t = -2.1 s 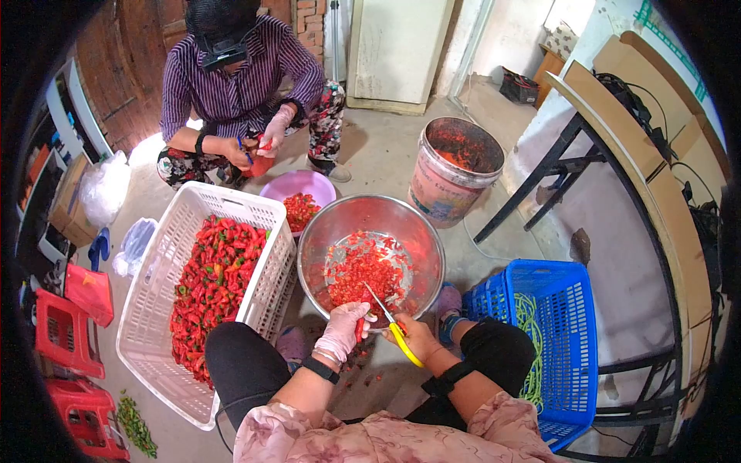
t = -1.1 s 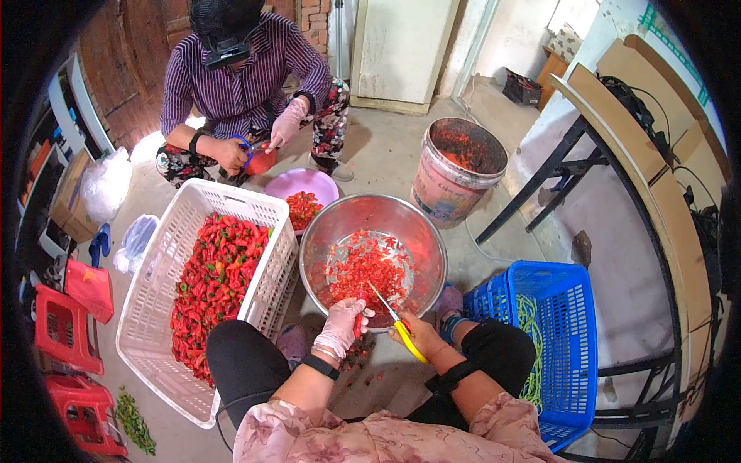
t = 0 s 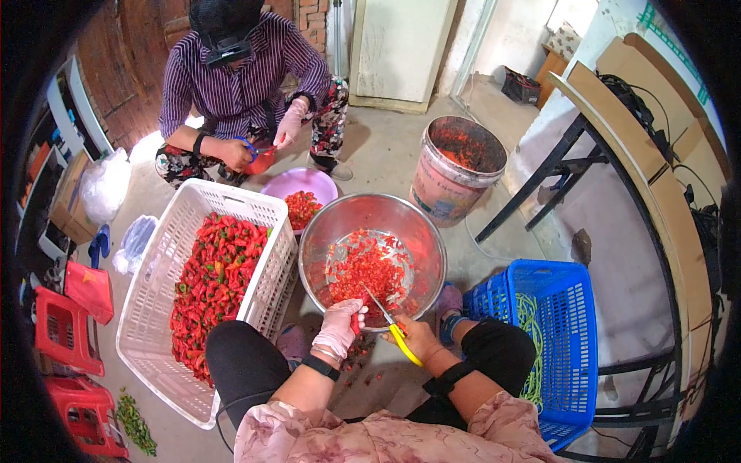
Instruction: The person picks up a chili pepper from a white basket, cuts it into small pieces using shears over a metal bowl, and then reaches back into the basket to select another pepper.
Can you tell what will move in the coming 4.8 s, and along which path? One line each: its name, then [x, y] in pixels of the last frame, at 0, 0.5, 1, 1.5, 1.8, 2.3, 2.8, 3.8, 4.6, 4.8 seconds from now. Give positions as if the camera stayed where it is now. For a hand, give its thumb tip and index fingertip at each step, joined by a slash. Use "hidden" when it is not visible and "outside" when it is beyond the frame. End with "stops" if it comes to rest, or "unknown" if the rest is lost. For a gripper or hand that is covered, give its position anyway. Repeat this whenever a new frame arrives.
yellow-handled shears: [394, 326] [393, 327] [392, 327] [392, 326] [395, 326] [391, 326] [392, 327] [391, 328] [392, 325] [404, 315]
left hand: [359, 301]/[360, 301] [364, 303]/[363, 300] [363, 302]/[363, 299] [362, 301]/[365, 303] [357, 298]/[360, 299] [357, 300]/[359, 299] [360, 299]/[366, 303] [353, 297]/[359, 303] [355, 297]/[360, 306] [357, 317]/[356, 325]
right hand: [385, 337]/[394, 321] [385, 338]/[396, 321] [384, 337]/[394, 320] [385, 336]/[395, 324] [385, 336]/[392, 322] [384, 337]/[393, 326] [384, 340]/[386, 328] [384, 338]/[385, 332] [383, 334]/[384, 328] [392, 320]/[397, 322]

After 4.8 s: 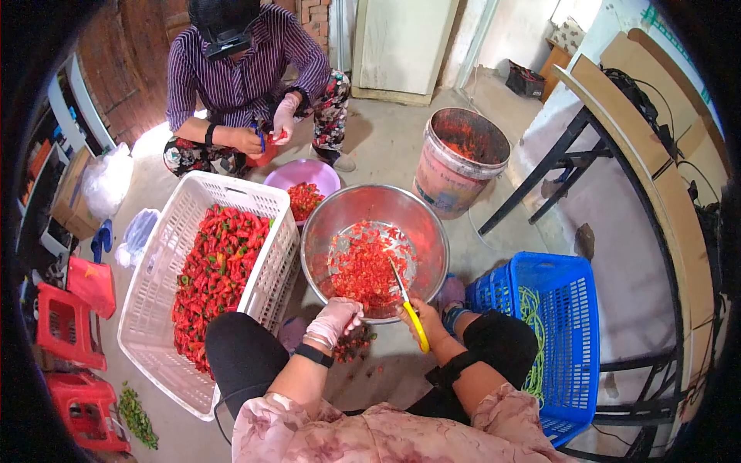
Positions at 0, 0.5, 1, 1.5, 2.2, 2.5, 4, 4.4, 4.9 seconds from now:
yellow-handled shears: [408, 306] [404, 309] [395, 317] stops
red chili pepper: [352, 312] [344, 310] [347, 297] [366, 287] [368, 290] [363, 290] stops
left hand: [360, 307]/[360, 315] [346, 301]/[348, 299] [346, 283]/[345, 281] [358, 287]/[360, 285] stops
right hand: [395, 310]/[401, 312] [394, 314]/[398, 315] [387, 326]/[386, 316] [383, 323]/[390, 315] [382, 327]/[394, 310] [387, 326]/[396, 309] stops

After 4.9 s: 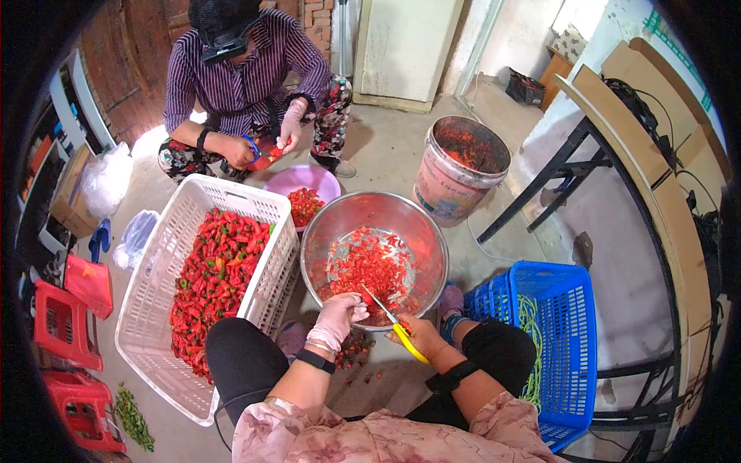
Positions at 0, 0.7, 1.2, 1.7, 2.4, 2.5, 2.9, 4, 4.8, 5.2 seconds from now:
left hand: [357, 297]/[358, 296] [357, 299]/[359, 299] [357, 298]/[360, 298] [354, 297]/[356, 296] [363, 297]/[364, 298] [361, 296]/[362, 296] [358, 294]/[364, 295] [358, 300]/[361, 311] [354, 294]/[360, 303] [355, 294]/[360, 303]
right hand: [388, 337]/[397, 321] [387, 335]/[396, 318] [384, 337]/[398, 320] [389, 335]/[396, 317] [384, 337]/[393, 326] [385, 337]/[393, 326] [388, 335]/[392, 325] [391, 334]/[386, 336] stops

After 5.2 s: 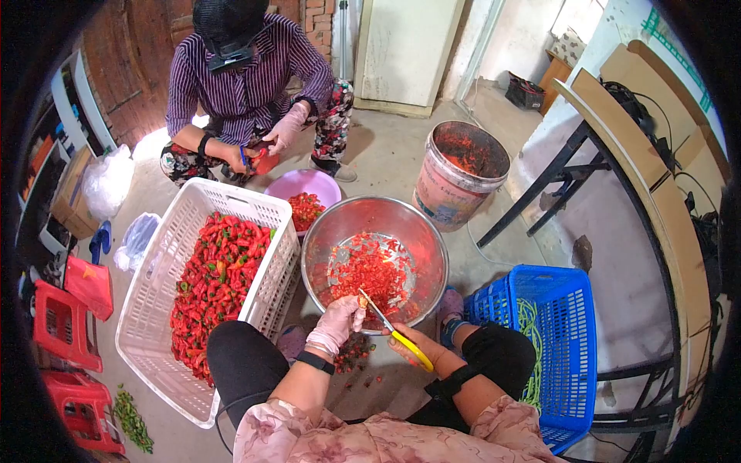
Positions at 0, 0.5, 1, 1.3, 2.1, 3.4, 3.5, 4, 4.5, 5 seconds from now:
yellow-handled shears: [394, 331] [397, 333] [395, 329] [394, 328] [401, 321] [385, 319] [382, 317] [369, 317] [379, 320] [375, 319]
left hand: [356, 298]/[360, 307] [354, 297]/[355, 304] [351, 290]/[356, 293] [360, 297]/[366, 297] [356, 295]/[362, 297] [197, 343]/[197, 347] [208, 352]/[208, 353] [192, 315]/[181, 319] [218, 325]/[217, 318] [195, 310]/[195, 308]
right hand: [387, 345]/[385, 336] [389, 346]/[394, 322] [387, 340]/[396, 316] [386, 339]/[396, 315] [390, 328]/[395, 322] [375, 326]/[377, 323] [375, 324]/[378, 322] [362, 322]/[364, 321] [382, 313]/[374, 323] [377, 314]/[372, 322]

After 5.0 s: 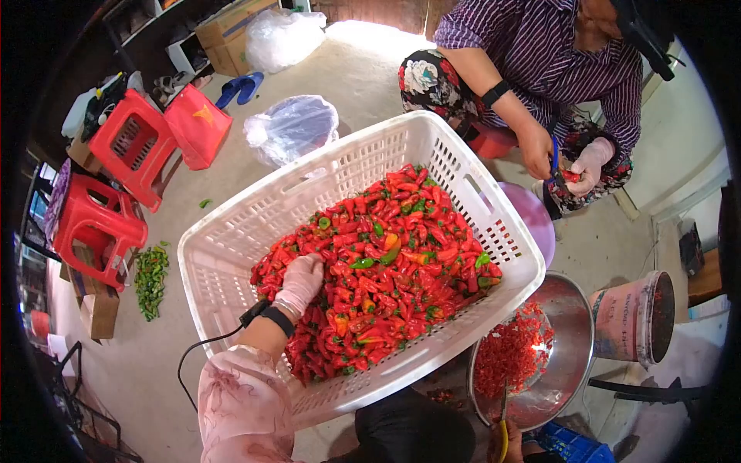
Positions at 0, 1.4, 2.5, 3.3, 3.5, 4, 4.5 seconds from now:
handful of red chili peppers: hidden [363, 256] [401, 263] [377, 295] [392, 300] [333, 275] [363, 278]
left hand: [323, 267]/[323, 262] [369, 268]/[372, 252] [407, 273]/[398, 247] [376, 295]/[383, 289] [391, 308]/[401, 304] [347, 277]/[338, 278] [371, 281]/[365, 277]
right hand: [510, 420]/[499, 421] [491, 430]/[494, 426] [485, 430]/[488, 424] stops

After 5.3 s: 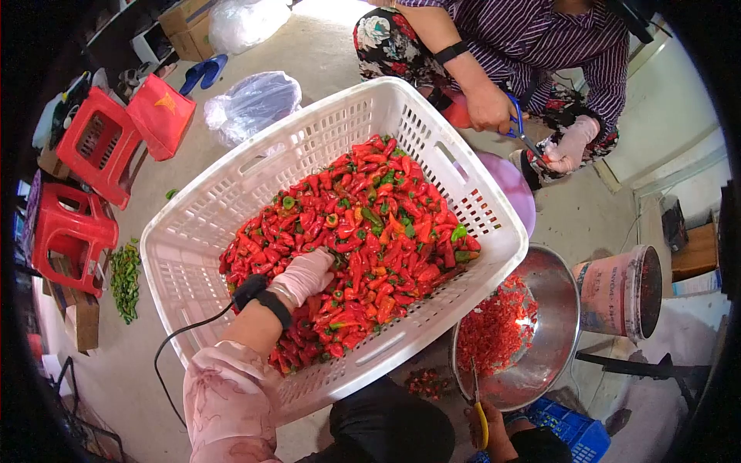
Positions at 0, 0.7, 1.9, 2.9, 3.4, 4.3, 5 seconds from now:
handful of red chili peppers: [323, 267] [305, 260] [278, 271] [301, 254] [303, 283] [337, 251] [348, 241]
left hand: [327, 274]/[326, 261] [307, 241]/[315, 238] [261, 233]/[278, 264] [314, 261]/[311, 245] [308, 287]/[315, 276] [343, 258]/[337, 235] [367, 252]/[362, 244]

